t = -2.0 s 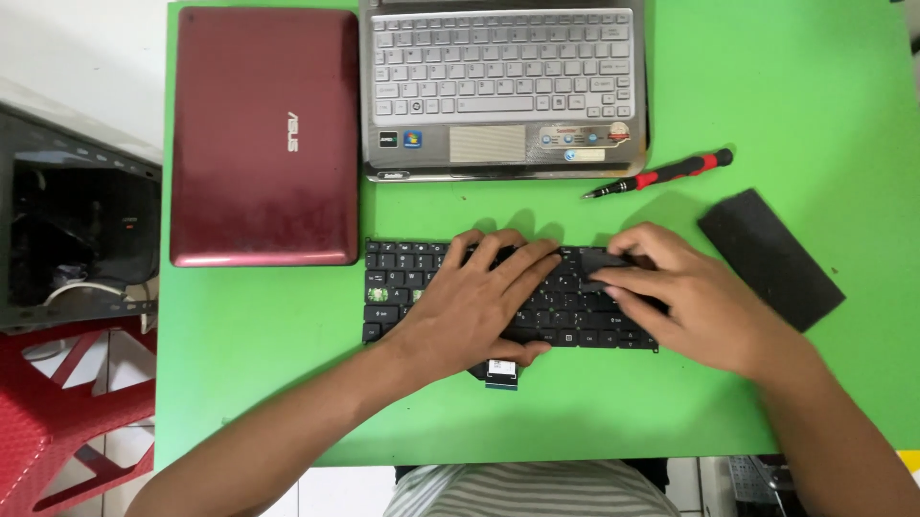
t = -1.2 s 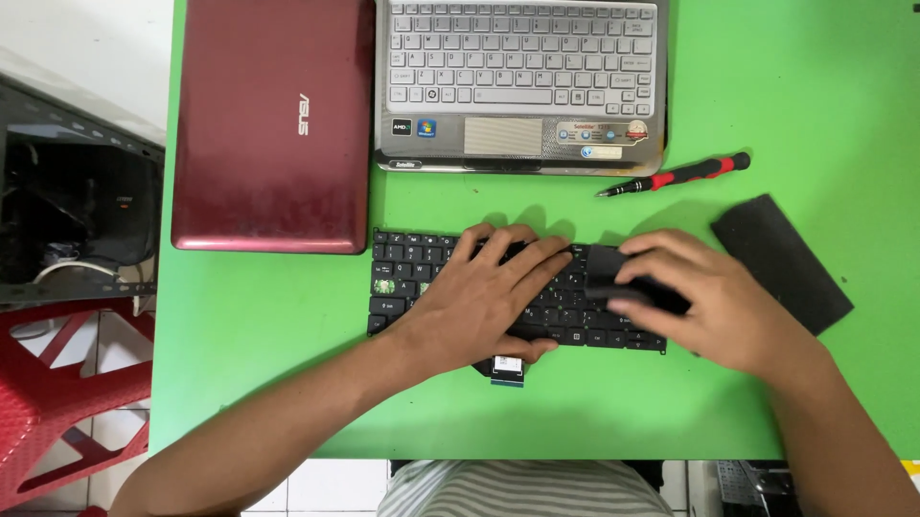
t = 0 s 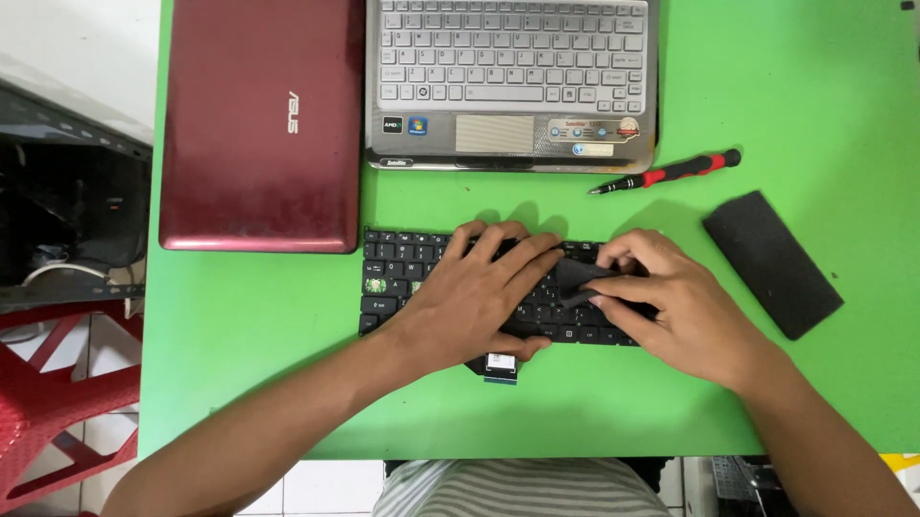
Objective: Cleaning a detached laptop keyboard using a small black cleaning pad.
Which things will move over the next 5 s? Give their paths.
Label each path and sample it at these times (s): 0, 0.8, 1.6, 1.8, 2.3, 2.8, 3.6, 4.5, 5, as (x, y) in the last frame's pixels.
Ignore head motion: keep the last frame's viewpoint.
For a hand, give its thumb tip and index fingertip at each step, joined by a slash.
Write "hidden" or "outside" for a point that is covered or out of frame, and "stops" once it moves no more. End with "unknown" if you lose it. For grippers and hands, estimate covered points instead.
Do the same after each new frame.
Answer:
small black cleaning pad: (586, 280) (587, 277) (586, 278) (594, 277) (664, 230) (594, 283) (601, 248) (594, 252) (617, 212)
right hand: (596, 302)/(581, 289) (594, 297)/(585, 284) (591, 295)/(586, 284) (604, 295)/(599, 285) (656, 235)/(657, 225) (607, 304)/(593, 293) (609, 277)/(600, 251) (624, 253)/(603, 253) (642, 227)/(616, 213)

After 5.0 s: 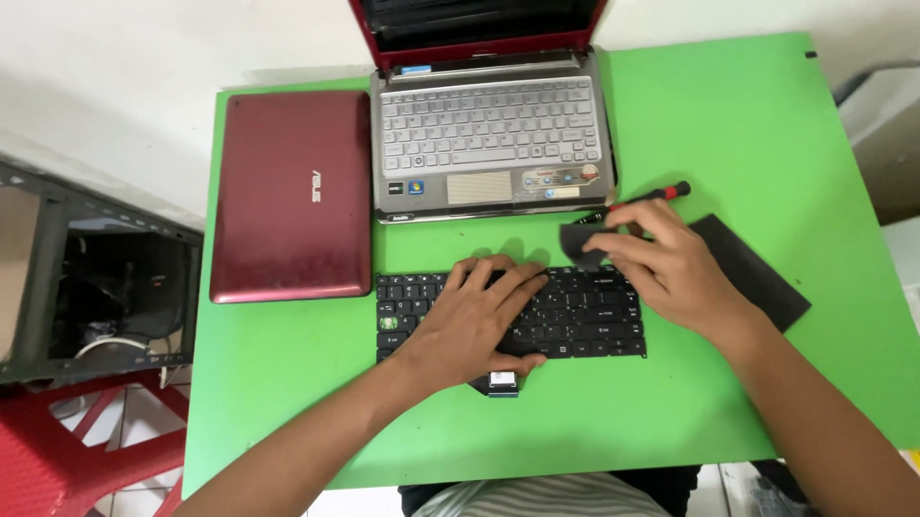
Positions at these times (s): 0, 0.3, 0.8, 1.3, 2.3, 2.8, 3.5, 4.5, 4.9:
small black cleaning pad: (589, 243) (572, 271) (575, 269) (576, 273) (601, 280) (599, 278) (578, 258) (589, 266) (592, 262)
left hand: (540, 363)/(540, 279) (543, 362)/(539, 280) (543, 362)/(538, 281) (544, 362)/(539, 280) (546, 362)/(543, 274) (543, 361)/(537, 279) (545, 365)/(536, 276) (547, 364)/(525, 265) (548, 362)/(527, 265)
right hand: (613, 253)/(588, 243) (598, 276)/(575, 276) (597, 274)/(578, 278) (597, 281)/(577, 287) (611, 306)/(597, 290) (612, 300)/(596, 294) (586, 282)/(575, 272) (608, 290)/(579, 274) (606, 284)/(583, 269)

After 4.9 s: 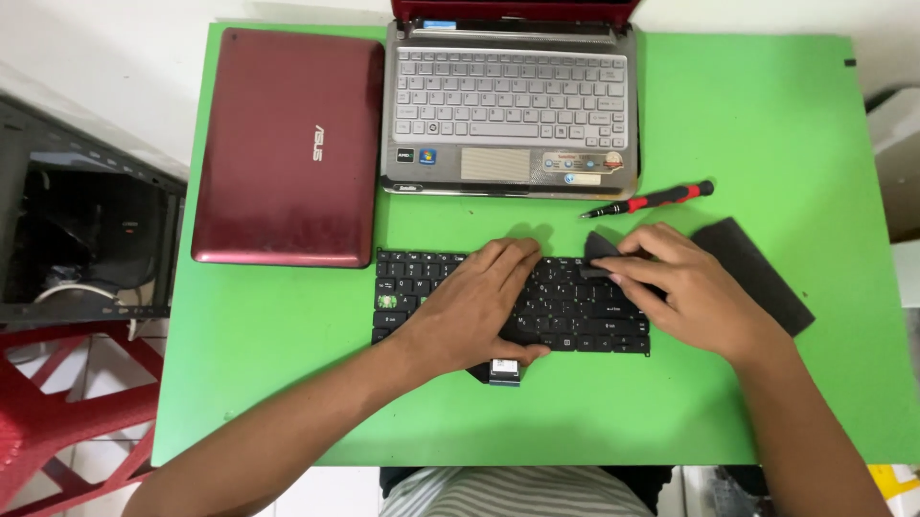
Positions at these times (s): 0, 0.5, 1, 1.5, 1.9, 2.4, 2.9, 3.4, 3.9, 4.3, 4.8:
small black cleaning pad: (605, 256) (602, 253) (596, 256) (617, 238) (614, 253) (601, 253) (590, 255) (586, 245) (586, 247) (583, 256) (570, 254)
right hand: (618, 280)/(595, 262) (628, 267)/(597, 258) (621, 276)/(594, 266) (640, 249)/(614, 247) (633, 264)/(608, 261) (621, 265)/(599, 265) (611, 266)/(586, 265) (603, 247)/(582, 253) (603, 248)/(576, 257) (594, 261)/(580, 265) (586, 258)/(561, 262)

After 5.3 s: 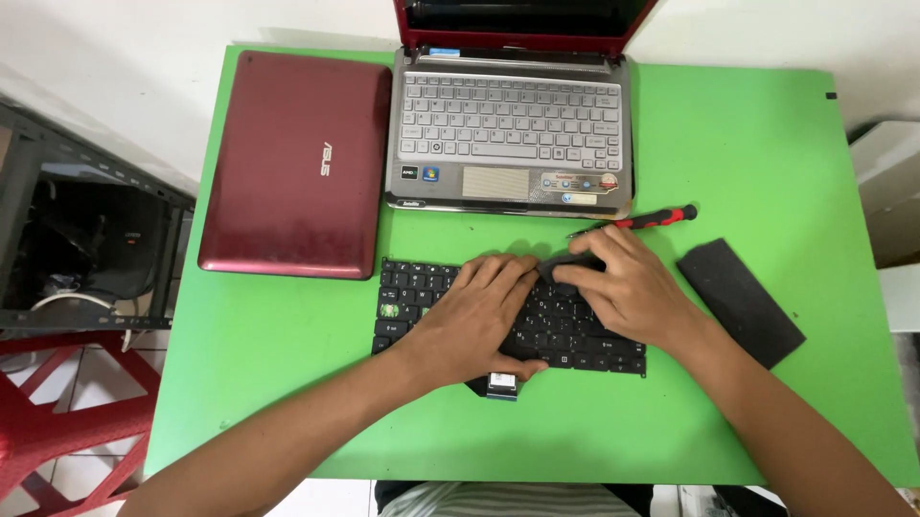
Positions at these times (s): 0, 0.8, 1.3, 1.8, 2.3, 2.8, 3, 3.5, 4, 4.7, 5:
small black cleaning pad: (565, 269) (584, 249) (577, 278) (559, 279) (556, 282) (560, 273) (549, 270) (571, 282) (567, 290) (555, 287) (554, 288)
right hand: (578, 274)/(557, 278) (598, 259)/(573, 255) (582, 300)/(568, 288) (568, 299)/(550, 285) (552, 310)/(557, 281) (571, 290)/(561, 281) (558, 288)/(546, 280) (582, 299)/(572, 293) (580, 306)/(570, 304) (571, 306)/(556, 298) (568, 308)/(552, 296)

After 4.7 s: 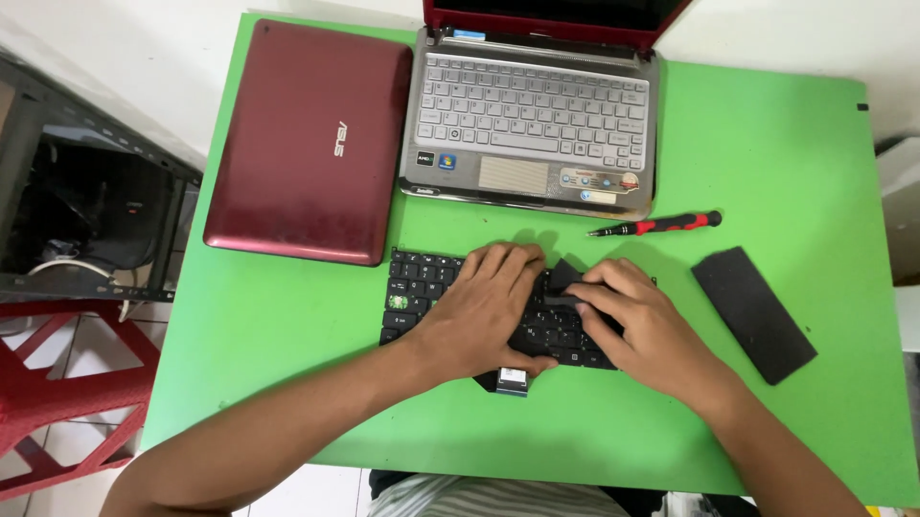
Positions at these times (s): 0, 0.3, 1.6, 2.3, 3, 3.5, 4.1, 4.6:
small black cleaning pad: (568, 286) (567, 287) (589, 305) (573, 312) (574, 308) (589, 325) (593, 300) (569, 322)
right hand: (582, 306)/(567, 298) (580, 308)/(564, 295) (605, 324)/(582, 312) (592, 323)/(576, 312) (592, 319)/(575, 308) (605, 341)/(585, 336) (599, 329)/(593, 306) (577, 348)/(566, 331)

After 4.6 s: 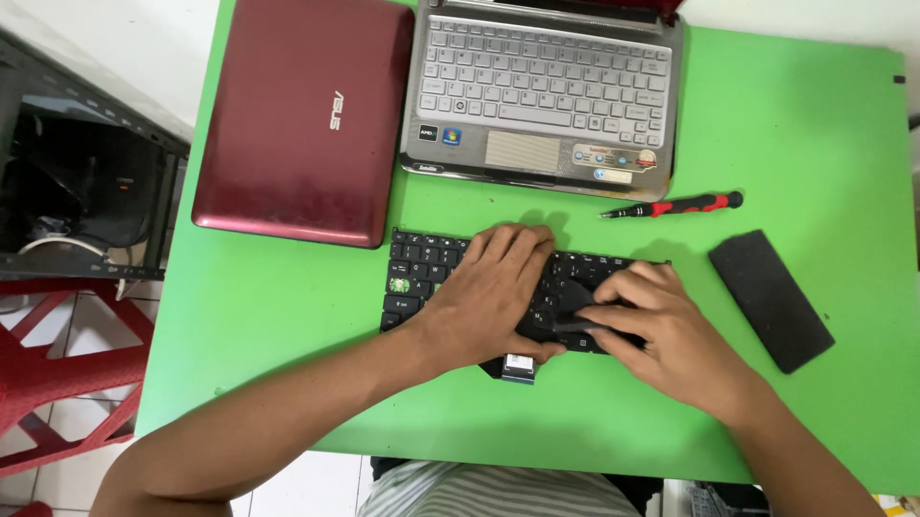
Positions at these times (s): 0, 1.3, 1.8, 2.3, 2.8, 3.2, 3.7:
small black cleaning pad: (579, 307) (570, 317) (572, 323) (625, 273) (594, 310) (581, 318) (624, 307)
left hand: (563, 357)/(547, 244) (553, 359)/(549, 248) (544, 359)/(551, 248) (559, 359)/(552, 236) (544, 337)/(565, 259) (553, 321)/(569, 258) (557, 314)/(566, 252)
right hand: (587, 334)/(576, 316) (582, 338)/(580, 332) (584, 348)/(583, 344) (626, 297)/(623, 275) (604, 336)/(591, 319) (587, 338)/(581, 323) (627, 328)/(611, 317)

